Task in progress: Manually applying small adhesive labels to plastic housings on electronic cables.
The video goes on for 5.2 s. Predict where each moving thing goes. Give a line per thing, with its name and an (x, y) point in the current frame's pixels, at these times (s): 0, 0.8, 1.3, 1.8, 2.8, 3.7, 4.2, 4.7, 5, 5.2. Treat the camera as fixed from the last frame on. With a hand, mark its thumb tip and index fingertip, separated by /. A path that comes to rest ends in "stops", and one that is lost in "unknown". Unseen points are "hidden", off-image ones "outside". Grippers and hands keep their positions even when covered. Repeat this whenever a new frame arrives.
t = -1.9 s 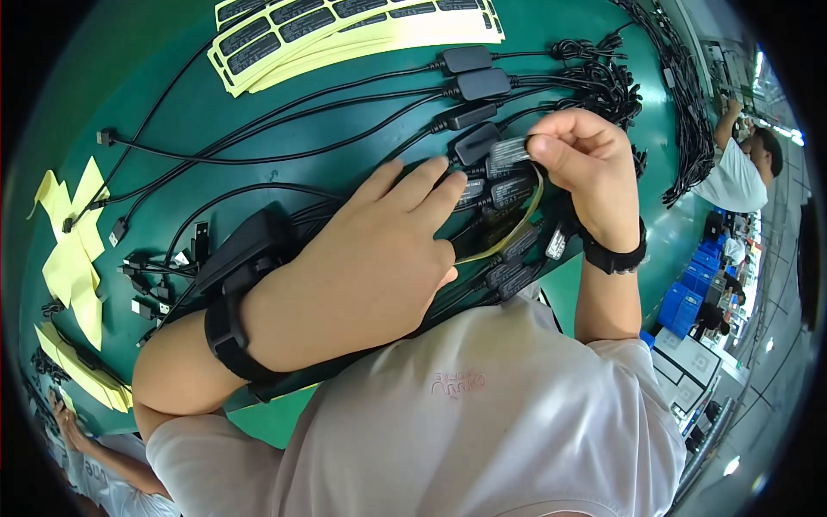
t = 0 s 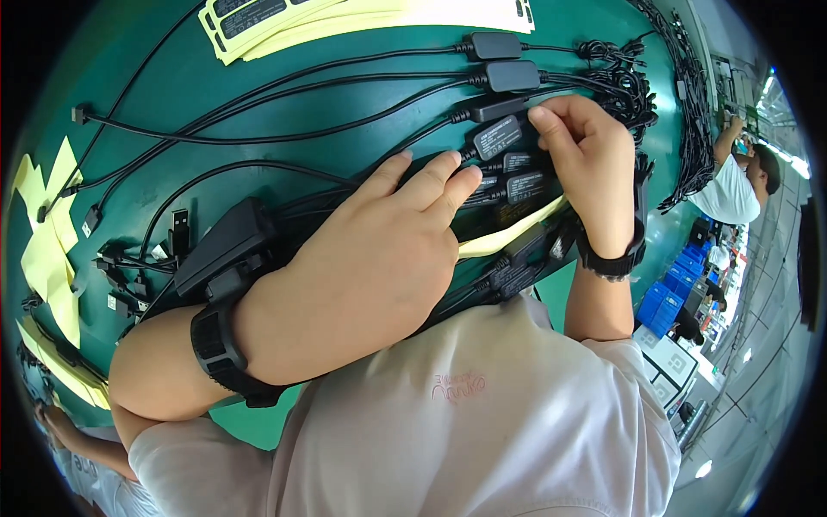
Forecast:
yellow label backing strip: (510, 234) (527, 274) (521, 219) (480, 154) (486, 154) (488, 276) (508, 223) (506, 220) (514, 211) (505, 226)
black cable with plastic housing: (496, 137) (535, 146) (535, 146) (535, 146) (535, 146) (535, 146) (535, 146) (535, 146) hidden hidden
black cable with plastic housing: (498, 107) (498, 107) (498, 107) hidden hidden (503, 129) (501, 139) (489, 137) (490, 125) (488, 124)
small black printed label: (498, 137) (535, 146) (535, 146) (535, 146) (535, 146) (535, 146) (535, 146) (535, 146) hidden hidden
small black printed label: hidden hidden (428, 291) (464, 292) (475, 292) (592, 162) (559, 153) (522, 146) (492, 124) (487, 124)
small black printed label: hidden hidden (455, 319) (488, 302) (488, 251) hidden hidden hidden hidden hidden
left hand: (439, 263)/(420, 241) (507, 307)/(448, 302) (502, 208)/(457, 262) (491, 260)/(457, 286) (440, 183)/(412, 223) (423, 224)/(460, 182) (452, 177)/(468, 145) (445, 167)/(433, 161) (443, 160)/(428, 155) (426, 176)/(429, 162)
right hand: (521, 119)/(537, 114) (536, 293)/(563, 207) (477, 297)/(517, 261) (482, 277)/(503, 249) (504, 305)/(522, 303) (531, 147)/(537, 134) (525, 132)/(574, 50) (548, 132)/(551, 126) (514, 110)/(521, 107) (512, 108)/(516, 103)

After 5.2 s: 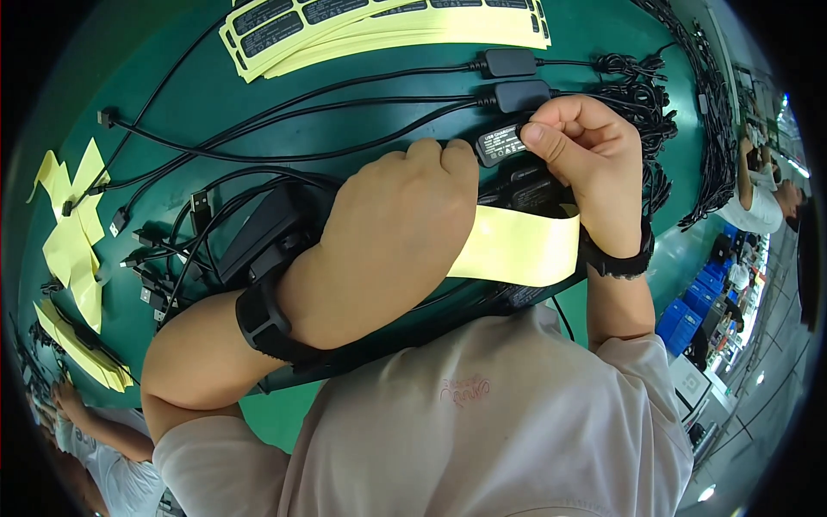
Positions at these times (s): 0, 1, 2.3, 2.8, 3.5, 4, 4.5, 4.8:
yellow label backing strip: (514, 246) (517, 241) (520, 224) (518, 263) (513, 130) (493, 97) (500, 103) (517, 210)
small black printed label: hidden hidden hidden (464, 300) (493, 226) (504, 196) (479, 208) (502, 160)
left hand: (440, 194)/(442, 181) (449, 188)/(441, 162) (470, 163)/(470, 130) (503, 260)/(475, 265) (487, 193)/(480, 200) (480, 161)/(465, 172) (484, 169)/(457, 173) (393, 189)/(427, 203)
right hand: (524, 128)/(529, 123) (519, 131)/(524, 125) (562, 127)/(565, 111) (540, 266)/(555, 229) (494, 235)/(516, 220) (500, 201)/(521, 170) (495, 204)/(515, 206) (687, 294)/(692, 286)

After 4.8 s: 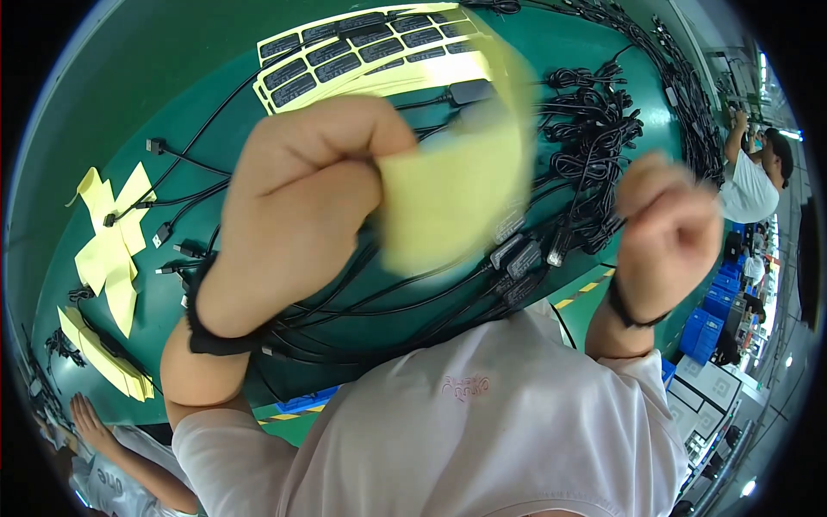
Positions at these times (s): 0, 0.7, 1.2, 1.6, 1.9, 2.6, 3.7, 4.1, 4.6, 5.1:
yellow label backing strip: (463, 187) (489, 202) (495, 202) (494, 200) (495, 203) (494, 204) (494, 200) (477, 274) (595, 220) (697, 173)
black cable with plastic housing: (485, 119) (486, 123) (488, 123) (489, 119) (489, 121) (487, 121) (486, 118) (508, 179) (495, 192) (495, 192)
small black printed label: (469, 171) (492, 125) (493, 126) (492, 121) (492, 122) (490, 123) (486, 118) (508, 180) (495, 192) (495, 192)
left hand: (381, 185)/(402, 188) (452, 152)/(437, 140) (443, 155)/(440, 152) (449, 148)/(449, 132) (449, 148)/(448, 133) (447, 150)/(446, 137) (441, 152)/(436, 150) (467, 206)/(451, 199) outside/(347, 15) (433, 107)/(408, 34)
right hand: (629, 229)/(634, 223) (506, 108)/(504, 105) (506, 111)/(503, 105) (502, 103)/(500, 101) (503, 107)/(500, 102) (500, 111)/(497, 104) (532, 88)/(532, 90) (525, 199)/(529, 149) (609, 111)/(588, 84) (664, 189)/(678, 158)

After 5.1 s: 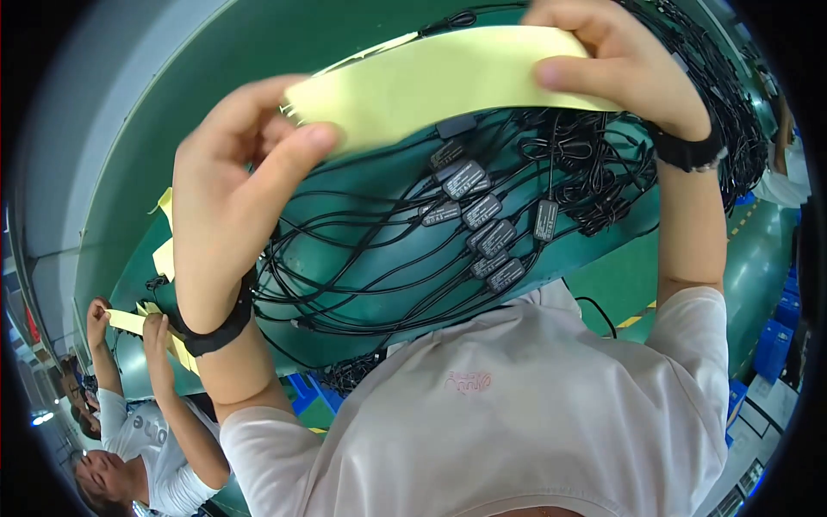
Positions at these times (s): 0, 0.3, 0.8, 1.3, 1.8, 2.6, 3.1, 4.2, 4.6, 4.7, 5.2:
yellow label backing strip: (446, 75) (717, 31) (460, 20) (135, 273) (162, 247) (187, 257) stops
yellow sheet of black labels: (359, 85) (359, 85) (359, 85) hidden hidden hidden (362, 85) (414, 234) (400, 245) (392, 264) (450, 214)
small black printed label: hidden hidden hidden hidden hidden hidden hidden (450, 177) (452, 176) (441, 191) (455, 171)
left hand: (310, 124)/(305, 88) (239, 251)/(229, 225) (250, 246)/(224, 225) (132, 293)/(107, 302) (173, 266)/(156, 257) (172, 279)/(155, 254) (342, 109)/(327, 87) (398, 303)/(358, 204) (312, 235)/(324, 185) (422, 174)/(431, 175) (443, 181)/(436, 192)
right hand: (577, 126)/(559, 84) (726, 44)/(721, 31) outside (149, 208)/(133, 229) (204, 226)/(202, 212) (223, 124)/(214, 117) (418, 82)/(401, 71) (467, 174)/(471, 114) (456, 174)/(475, 127) (448, 188)/(459, 149) (477, 190)/(459, 169)

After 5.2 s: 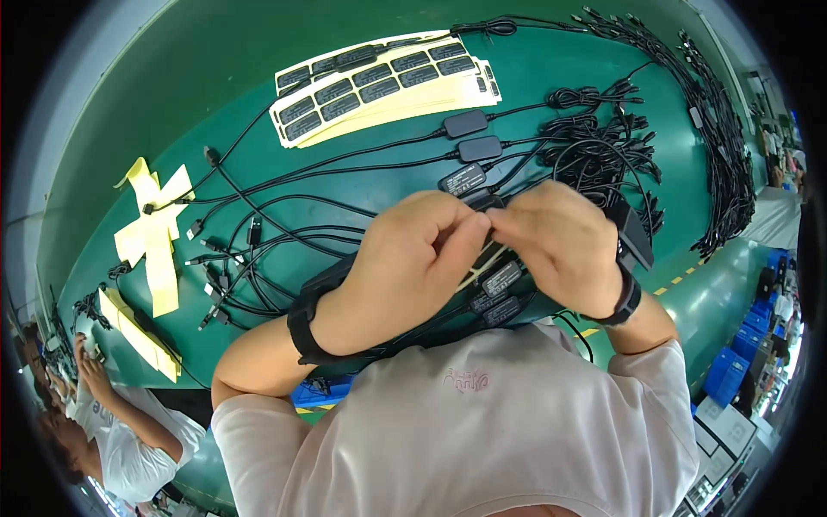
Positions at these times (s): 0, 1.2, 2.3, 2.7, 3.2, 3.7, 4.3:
yellow sheet of black labels: (481, 261) (437, 220) (440, 221) (440, 220) (445, 220) (400, 243) (378, 223)
small black printed label: (488, 211) (492, 146) (488, 149) (487, 149) (495, 148) (485, 144) (465, 136)
left hand: (478, 223)/(464, 229) (439, 193)/(449, 156) (437, 196)/(450, 157) (437, 195)/(450, 155) (438, 194)/(452, 154) (464, 176)/(448, 162) (433, 210)/(445, 188)
right hand: (505, 233)/(496, 212) (499, 132)/(504, 138) (498, 135)/(504, 135) (502, 135)/(517, 122) (509, 134)/(520, 136) (491, 167)/(506, 125) (471, 186)/(462, 153)

